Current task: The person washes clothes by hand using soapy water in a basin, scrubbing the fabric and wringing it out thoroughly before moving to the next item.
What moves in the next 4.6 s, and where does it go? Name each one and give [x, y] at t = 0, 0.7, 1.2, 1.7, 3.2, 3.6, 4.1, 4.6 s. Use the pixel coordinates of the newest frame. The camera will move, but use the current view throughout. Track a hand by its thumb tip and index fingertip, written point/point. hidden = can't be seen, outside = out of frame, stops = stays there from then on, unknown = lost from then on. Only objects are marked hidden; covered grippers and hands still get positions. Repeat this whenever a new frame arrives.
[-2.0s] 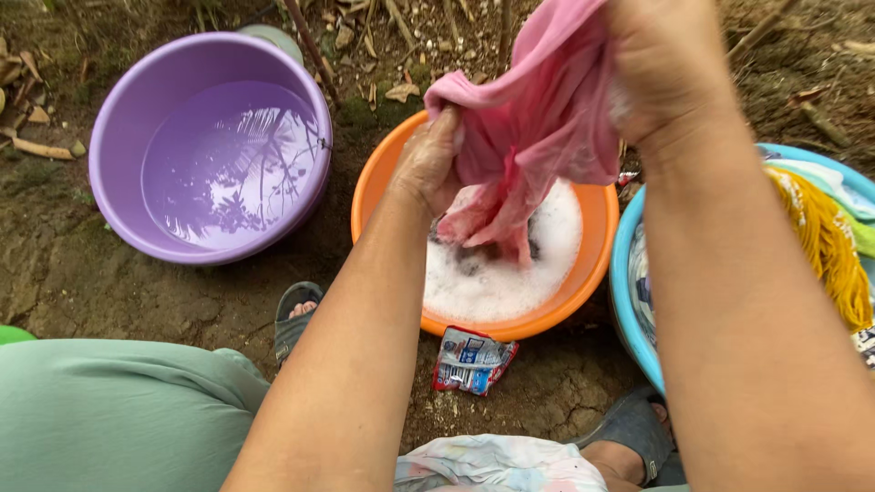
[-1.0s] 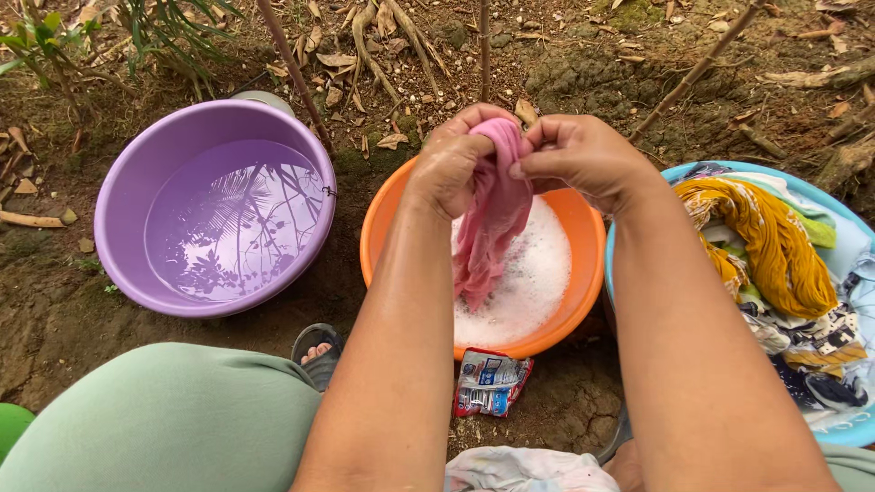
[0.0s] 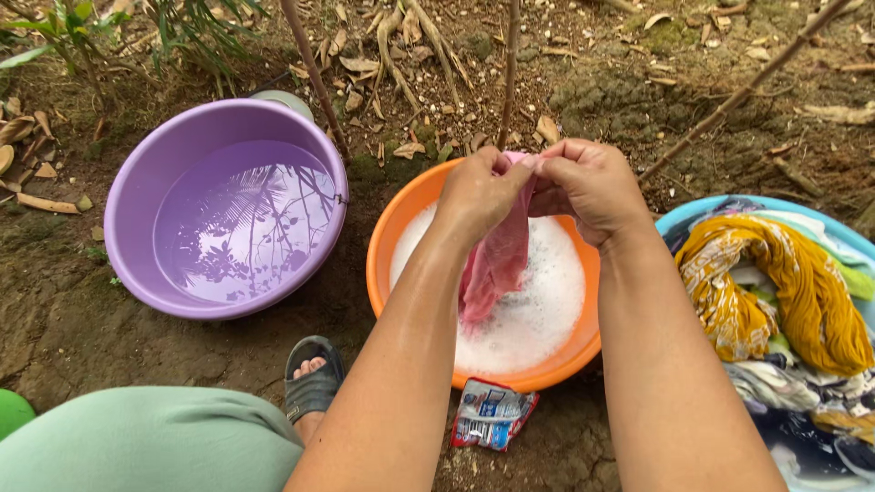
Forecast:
pink garment: [502, 243] [507, 201] [499, 223] [506, 211] [496, 180] [497, 218] [545, 214] [513, 215]
left hand: [531, 156]/[512, 180] [399, 164]/[413, 162] [493, 109]/[510, 117] [481, 113]/[448, 118] [471, 63]/[492, 72] [470, 88]/[460, 99] [540, 195]/[523, 196] [525, 122]/[511, 143]
right hand: [539, 158]/[536, 162] [607, 139]/[600, 144] [516, 228]/[517, 200] [556, 188]/[541, 184] [511, 227]/[509, 211] [556, 204]/[534, 180] [577, 152]/[551, 136] [563, 184]/[576, 146]

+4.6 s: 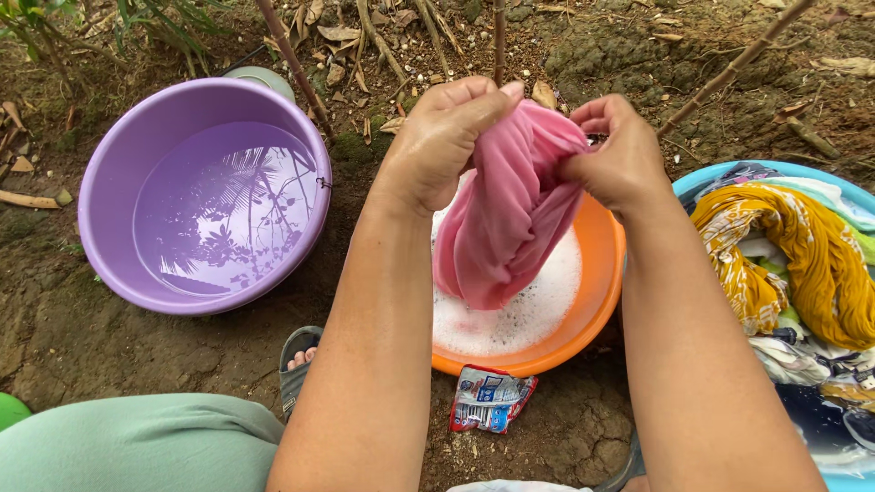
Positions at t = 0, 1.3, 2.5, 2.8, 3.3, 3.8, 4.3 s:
pink garment: [509, 202] [542, 176] [525, 178] [514, 189] [522, 206] [523, 197] [514, 198]
left hand: [519, 98]/[504, 123] [488, 125]/[510, 132] [503, 43]/[534, 62] [478, 40]/[503, 63] [554, 175]/[523, 133] [509, 88]/[529, 101] [514, 163]/[500, 125]
right hand: [563, 165]/[578, 122] [629, 69]/[580, 76] [476, 228]/[467, 222] [500, 207]/[493, 205] [634, 47]/[643, 78] [552, 132]/[548, 113] [595, 114]/[576, 112]

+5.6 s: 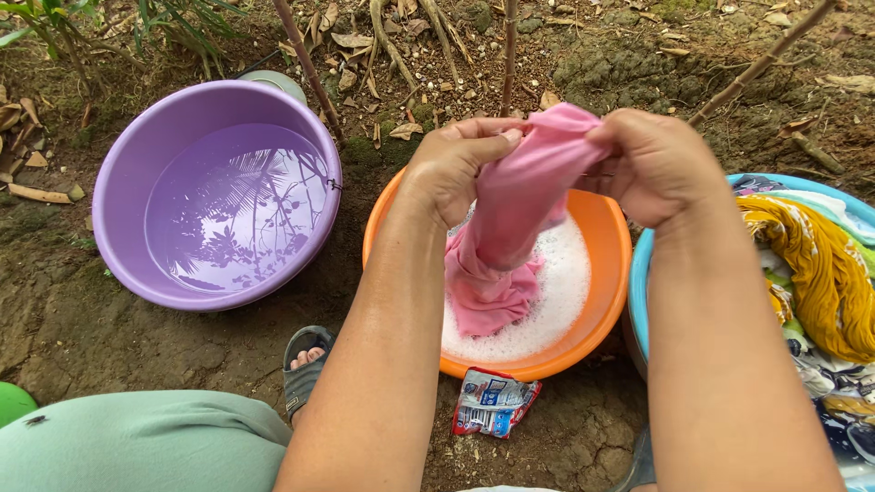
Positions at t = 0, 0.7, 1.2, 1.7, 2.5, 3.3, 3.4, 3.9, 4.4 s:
pink garment: [513, 216] [536, 200] [507, 178] [565, 195] [521, 183] [563, 188] [542, 201] [512, 194] [533, 214]
left hand: [515, 124]/[520, 120] [536, 133]/[533, 142] [466, 37]/[481, 35] [525, 187]/[530, 181] [517, 23]/[541, 31] [522, 144]/[534, 152] [519, 127]/[535, 138] [518, 97]/[536, 110] [544, 190]/[509, 198]
right hand: [588, 134]/[587, 136] [627, 87]/[632, 88] [564, 171]/[557, 171] [639, 73]/[601, 91] [528, 202]/[526, 187] [661, 78]/[633, 69] [635, 103]/[628, 103] [562, 160]/[558, 170] [636, 120]/[607, 114]

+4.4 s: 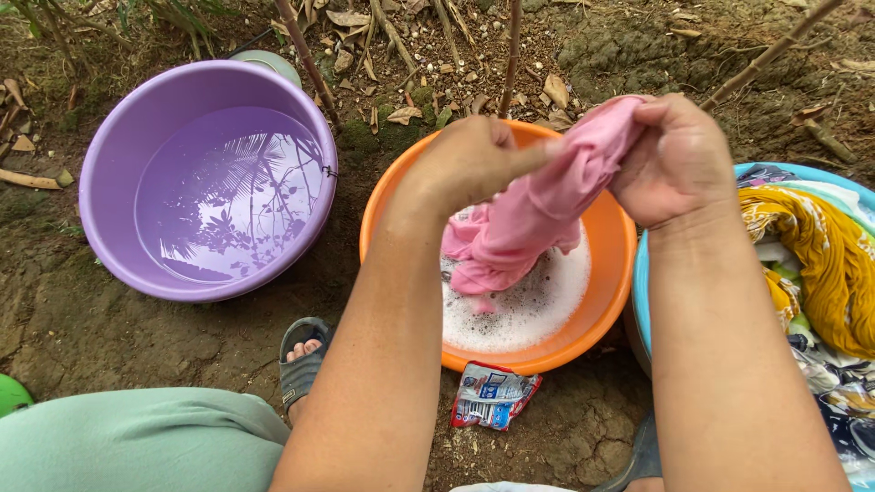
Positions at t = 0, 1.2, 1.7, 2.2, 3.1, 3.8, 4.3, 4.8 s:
pink garment: [536, 205] [509, 189] [533, 203] [511, 196] [533, 199] [521, 211] [530, 201] [507, 203]
left hand: [548, 180]/[512, 188] [491, 83]/[496, 106] [539, 134]/[536, 153] [473, 87]/[504, 99] [553, 125]/[541, 136] [559, 154]/[529, 142] [496, 111]/[519, 115] [470, 94]/[504, 97]
right hand: [645, 106]/[614, 99] [625, 124]/[615, 124] [615, 99]/[584, 96] [560, 129]/[572, 140] [650, 76]/[634, 81] [598, 103]/[568, 101] [604, 114]/[579, 125] [539, 145]/[548, 135]

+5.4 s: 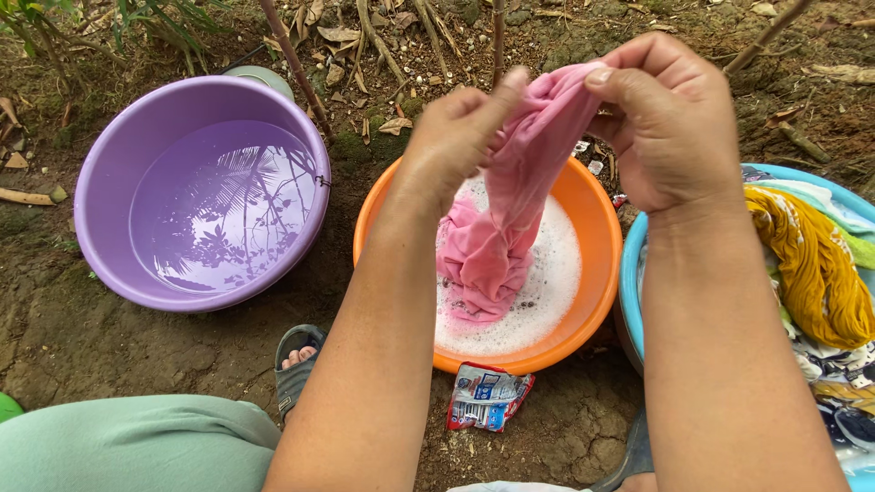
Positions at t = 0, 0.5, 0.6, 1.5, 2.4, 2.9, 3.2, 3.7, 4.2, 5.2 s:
pink garment: [509, 198] [503, 215] [506, 220] [514, 222] [502, 214] [514, 215] [513, 217] [517, 213] [506, 214] [521, 212]
left hand: [511, 93]/[499, 126] [487, 122]/[485, 126] [494, 123]/[491, 129] [532, 158]/[518, 162] [461, 91]/[495, 103] [528, 113]/[505, 143] [551, 142]/[527, 141] [508, 132]/[516, 133] [486, 103]/[514, 110] [532, 122]/[530, 133]
right hand: [603, 73]/[607, 68] [575, 161]/[573, 158] [560, 168]/[562, 163] [591, 119]/[563, 118] [541, 133]/[549, 161] [579, 121]/[590, 112] [588, 112]/[581, 112] [565, 118]/[560, 120] [547, 135]/[554, 137] [596, 103]/[597, 99]

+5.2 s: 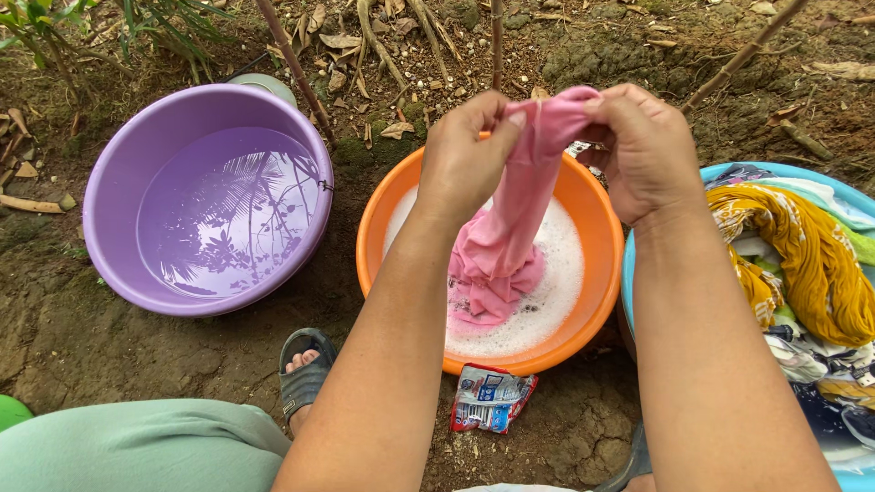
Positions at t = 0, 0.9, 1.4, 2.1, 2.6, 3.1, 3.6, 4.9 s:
pink garment: [517, 212] [549, 135] [494, 226] [535, 174] [501, 221] [489, 195] [525, 202] [508, 159]
left hand: [526, 122]/[524, 134] [500, 240]/[488, 208] [495, 146]/[511, 157] [492, 225]/[485, 172] [501, 164]/[509, 149] [504, 112]/[489, 81] [478, 197]/[489, 185] [475, 69]/[491, 21]
right hand: [588, 102]/[589, 99] [722, 1]/outside [506, 254]/[522, 239] [605, 100]/[580, 70] [569, 211]/[570, 187] [507, 219]/[506, 215] [553, 122]/[549, 137] [527, 228]/[528, 215]

